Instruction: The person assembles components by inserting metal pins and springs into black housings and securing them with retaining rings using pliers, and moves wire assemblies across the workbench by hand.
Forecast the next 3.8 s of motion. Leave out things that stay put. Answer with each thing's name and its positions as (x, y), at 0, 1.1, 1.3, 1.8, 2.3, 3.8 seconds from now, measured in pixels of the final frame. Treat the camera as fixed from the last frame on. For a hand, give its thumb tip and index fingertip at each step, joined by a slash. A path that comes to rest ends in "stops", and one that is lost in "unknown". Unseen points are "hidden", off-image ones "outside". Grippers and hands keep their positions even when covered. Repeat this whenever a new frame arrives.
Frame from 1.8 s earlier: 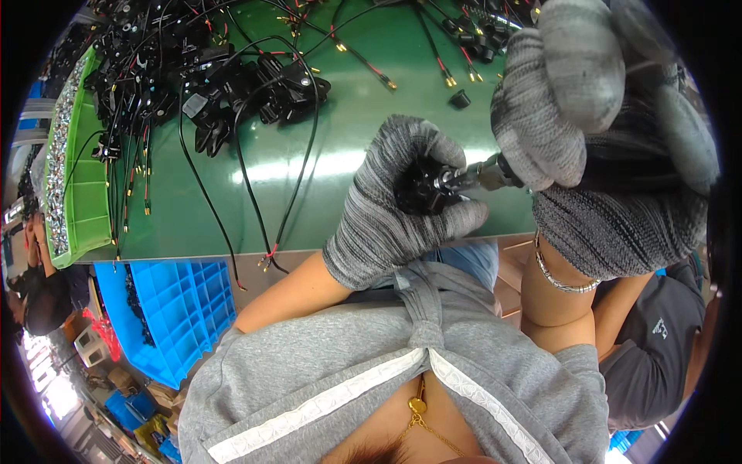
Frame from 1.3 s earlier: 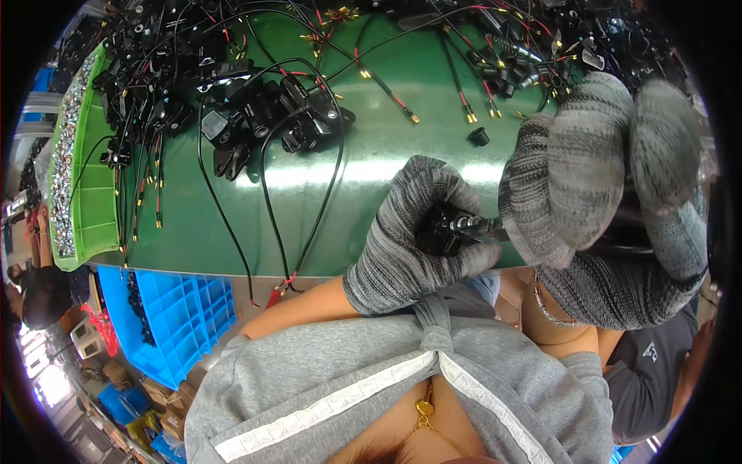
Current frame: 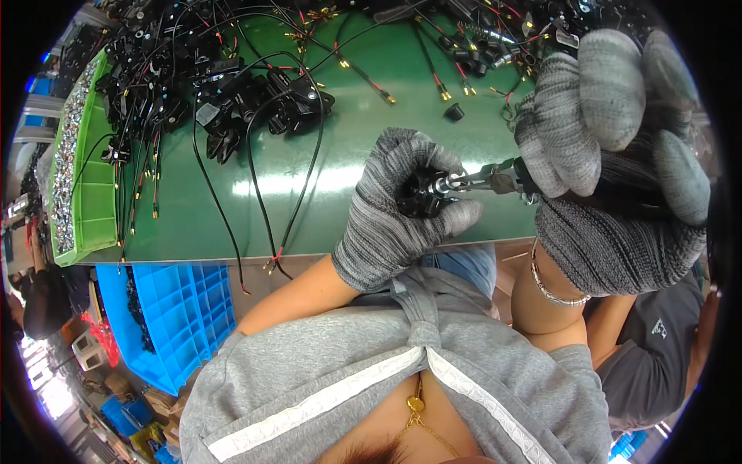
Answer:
black-handled ring pliers: (522, 176) (543, 176) (549, 182) (535, 178) (530, 180) (490, 174)
left hand: (471, 216)/(448, 169) (472, 218)/(441, 166) (472, 217)/(436, 165) (473, 225)/(442, 170) (473, 227)/(440, 170) (466, 216)/(430, 161)

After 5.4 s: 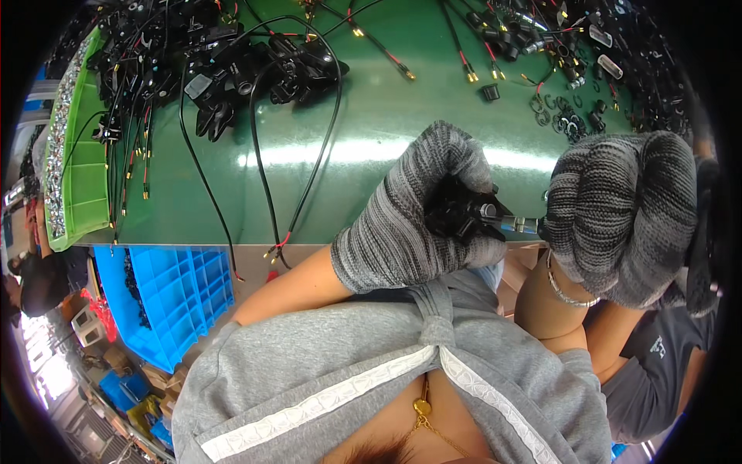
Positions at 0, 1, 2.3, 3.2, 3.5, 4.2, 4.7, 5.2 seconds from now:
black-handled ring pliers: (545, 227) (544, 216) (564, 199) (566, 200) (550, 211) (546, 297) (558, 311) (574, 280)
black housing with cable: (464, 212) (451, 193) (444, 199) (447, 184) (437, 183) (426, 202) (442, 217) (440, 195)
left hand: (494, 252)/(479, 179) (485, 227)/(465, 162) (475, 205)/(460, 154) (468, 192)/(461, 141) (463, 193)/(452, 145) (476, 214)/(435, 196) (468, 213)/(433, 214) (461, 196)/(424, 169)
right hand: (670, 183)/(655, 178) (690, 246)/(684, 234) (686, 233)/(699, 162) (682, 195)/(687, 136) (678, 255)/(689, 184) (594, 429)/(663, 374) (599, 409)/(657, 378) (625, 329)/(688, 282)

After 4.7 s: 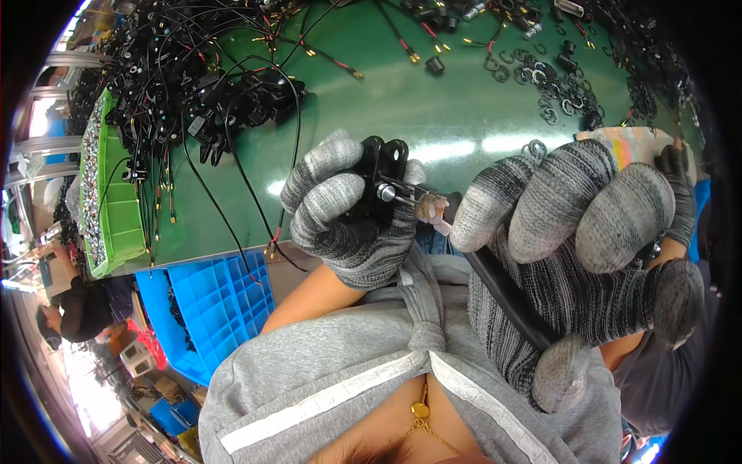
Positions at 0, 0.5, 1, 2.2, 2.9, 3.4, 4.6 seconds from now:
black-handled ring pliers: (464, 226) (469, 184) (416, 199) (422, 220) (438, 122) (419, 102) (337, 86)
black housing with cable: (378, 180) (388, 166) (360, 169) (361, 184) (374, 152) (380, 158) (382, 154)
left hand: (414, 174)/(357, 175) (419, 164)/(355, 144) (418, 164)/(345, 149) (409, 185)/(334, 170) (426, 156)/(344, 134) (444, 178)/(353, 121) (423, 166)/(355, 116)
right hand: (589, 374)/(668, 306) (593, 241)/(664, 135) (525, 324)/(675, 224) (578, 352)/(580, 354) (614, 49)/outside outside outside

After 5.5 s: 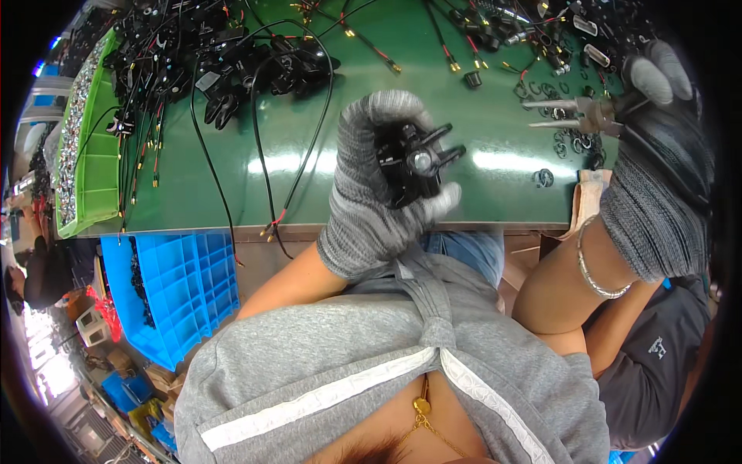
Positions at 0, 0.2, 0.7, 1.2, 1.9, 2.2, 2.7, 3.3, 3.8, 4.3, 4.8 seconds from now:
black-handled ring pliers: (614, 114) (614, 137) hidden hidden hidden hidden (598, 193) (561, 204) (566, 161) (637, 206) (628, 235)
black housing with cable: (412, 164) (421, 179) (428, 171) (439, 181) (441, 189) (437, 189) (444, 193) (433, 205) (429, 195) (409, 149) outside
left hand: (456, 203)/(408, 108) (459, 219)/(420, 126) (470, 218)/(442, 137) (472, 231)/(457, 144) (473, 221)/(451, 143) (468, 219)/(449, 142) (476, 241)/(455, 147) (467, 242)/(450, 176) (466, 232)/(443, 176) (398, 82)/(412, 78) unknown

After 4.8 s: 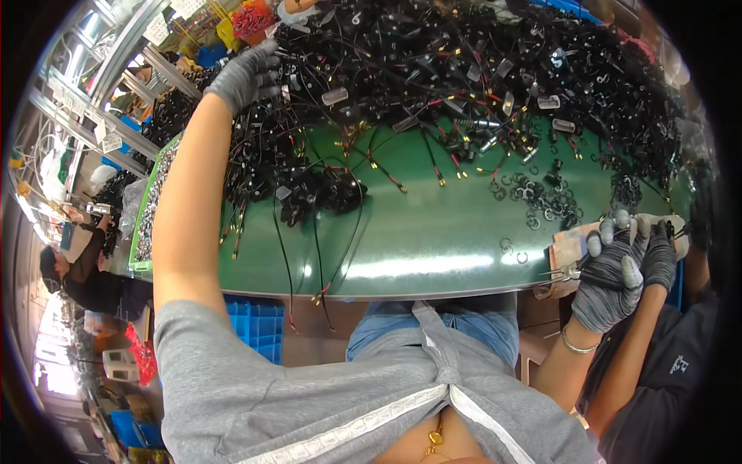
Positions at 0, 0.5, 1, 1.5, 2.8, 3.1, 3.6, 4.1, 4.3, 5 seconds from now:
black-handled ring pliers: (594, 267) (598, 253) hidden hidden hidden hidden (511, 191) (551, 239) (551, 237) (549, 228)
black housing with cable: (340, 191) (349, 189) (368, 201) (377, 234) (395, 237) (414, 245) (398, 232) (403, 243) (401, 244) (409, 257)
silver metal pin: hidden hidden hidden hidden hidden (429, 231) (399, 229) (368, 227) (364, 231) (408, 252)
left hand: (274, 46)/(276, 43) (338, 203)/(355, 164) (352, 214)/(349, 148) (344, 236)/(370, 188) (418, 260)/(401, 207) (434, 272)/(417, 218) (389, 252)/(387, 201) (354, 248)/(378, 218) (335, 232)/(376, 236) (376, 256)/(391, 263)
right hand: (628, 269)/(642, 215) (629, 240)/(638, 191) (584, 172)/(583, 157) (540, 162)/(534, 151) (503, 114)/(506, 105) (485, 206)/(470, 171) (512, 209)/(536, 133) (573, 226)/(604, 164) (570, 223)/(599, 160) (566, 178)/(601, 164)

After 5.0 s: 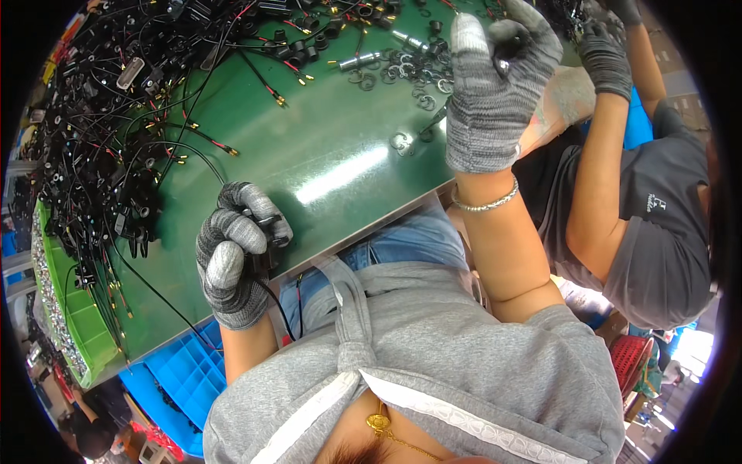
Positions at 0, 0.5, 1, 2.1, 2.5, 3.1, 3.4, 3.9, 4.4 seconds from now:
black-handled ring pliers: (454, 102) (479, 66) (450, 85) (410, 90) (398, 46) (397, 84) (342, 124) (360, 119) (344, 113)
black housing with cable: (262, 238) (256, 243) (239, 245) (279, 225) (274, 224) (272, 221) (299, 219) (346, 227) (351, 230)
silver metal pin: (265, 222) hidden hidden (271, 210) (272, 203) (290, 207) (300, 209) hidden hidden
left hand: (225, 255)/(253, 246) (211, 252)/(235, 232) (199, 231)/(214, 207) (240, 218)/(261, 186) (245, 218)/(259, 183) (271, 217)/(268, 178) (318, 233)/(299, 122) (357, 239)/(363, 129) (355, 217)/(355, 113)
right hand: (459, 30)/(512, 5) (432, 47)/(485, 16) (411, 89)/(443, 16) (438, 47)/(412, 39) (411, 7)/outside (412, 42)/(393, 21) (333, 74)/(303, 55) (325, 57)/outside (388, 162)/(299, 10)

